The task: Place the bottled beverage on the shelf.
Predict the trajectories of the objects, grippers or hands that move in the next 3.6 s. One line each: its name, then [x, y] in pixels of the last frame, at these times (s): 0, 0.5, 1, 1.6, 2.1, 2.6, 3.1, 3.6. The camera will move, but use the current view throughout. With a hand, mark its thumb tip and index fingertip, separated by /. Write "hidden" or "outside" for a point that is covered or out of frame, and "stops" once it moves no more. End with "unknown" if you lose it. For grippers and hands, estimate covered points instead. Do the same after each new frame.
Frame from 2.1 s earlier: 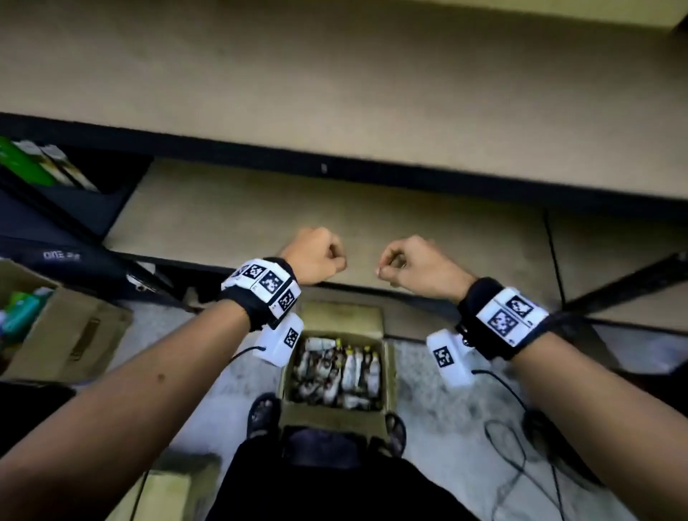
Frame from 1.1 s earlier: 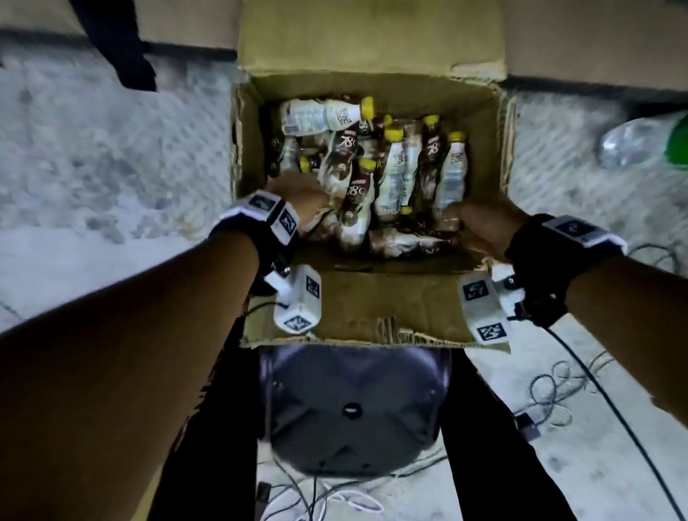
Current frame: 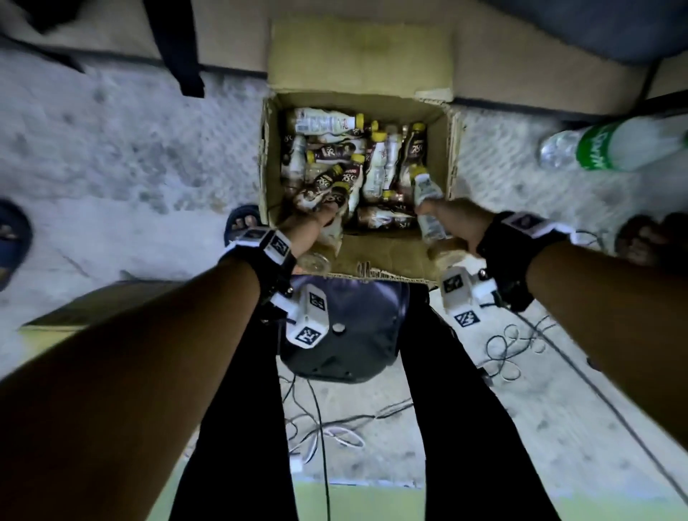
yellow-capped coffee bottle: [326, 229] [467, 223] hidden hidden hidden hidden hidden hidden
yellow-capped coffee bottle: [431, 217] [655, 263] hidden hidden hidden hidden hidden hidden
left hand: [338, 198]/[328, 220] [574, 249]/[470, 217] unknown
right hand: [412, 207]/[419, 217] [584, 276]/[557, 243] unknown

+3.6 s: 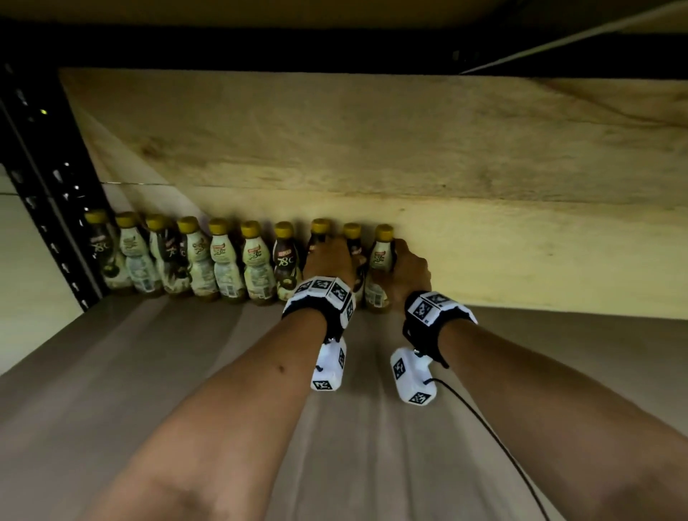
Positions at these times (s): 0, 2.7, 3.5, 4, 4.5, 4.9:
left hand: [359, 256]/[344, 250] outside outside outside outside outside
right hand: [373, 269]/[388, 247] outside outside outside outside outside

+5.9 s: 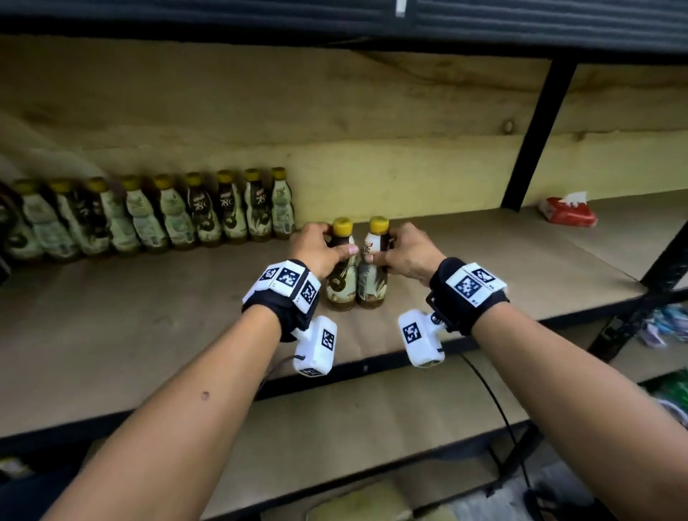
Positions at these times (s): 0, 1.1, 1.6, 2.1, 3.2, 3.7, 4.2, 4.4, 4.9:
yellow-capped coffee bottle: [342, 264] [307, 199] stops
yellow-capped coffee bottle: [373, 263] [326, 200] stops
open cardboard box: [360, 509] [360, 509] [360, 509] [360, 509] outside outside outside stops
left hand: [358, 245]/[338, 233] [316, 200]/[300, 196] [309, 236]/[294, 228] [334, 344]/[319, 311] outside outside outside outside outside
right hand: [362, 258]/[371, 251] [321, 194]/[328, 187] [328, 218]/[333, 199] [358, 353]/[359, 332] outside outside outside outside outside

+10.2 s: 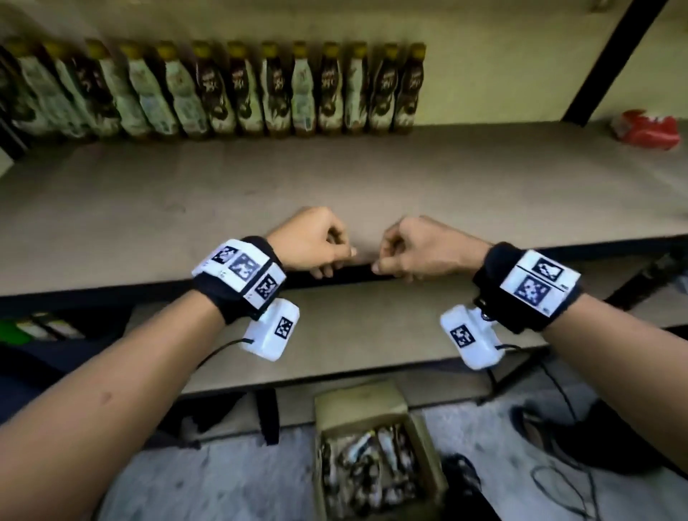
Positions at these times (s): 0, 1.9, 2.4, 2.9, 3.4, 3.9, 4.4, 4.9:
yellow-capped coffee bottle: hidden hidden [358, 514] [381, 515] [435, 350] [487, 175] [460, 182] [468, 162]
yellow-capped coffee bottle: hidden [375, 475] [408, 486] [446, 517] [491, 357] [545, 186] [519, 178] [511, 164]
right hand: [372, 269]/[387, 269] [365, 485]/[369, 488] [397, 482]/[404, 493] [427, 507]/outside [475, 371]/[477, 355] [512, 218]/[520, 193] [502, 181]/[516, 149] [498, 160]/[516, 135]

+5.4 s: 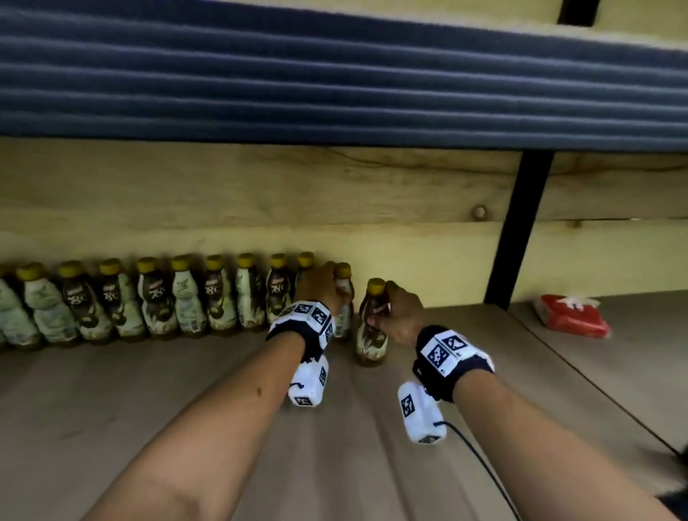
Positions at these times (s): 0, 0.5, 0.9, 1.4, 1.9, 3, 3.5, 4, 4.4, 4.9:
yellow-capped coffee bottle: [341, 301] [334, 288] [331, 288] [331, 288] [331, 288] hidden hidden hidden hidden hidden
yellow-capped coffee bottle: [373, 322] [366, 294] [360, 285] [355, 292] [355, 292] hidden hidden hidden hidden hidden
left hand: [341, 286]/[337, 274] [332, 284]/[326, 265] [310, 307]/[306, 291] [268, 385]/[262, 351] outside outside outside outside outside outside
right hand: [371, 318]/[380, 301] [363, 293]/[370, 275] [353, 282]/[364, 262] [329, 421]/[335, 382] outside outside unknown

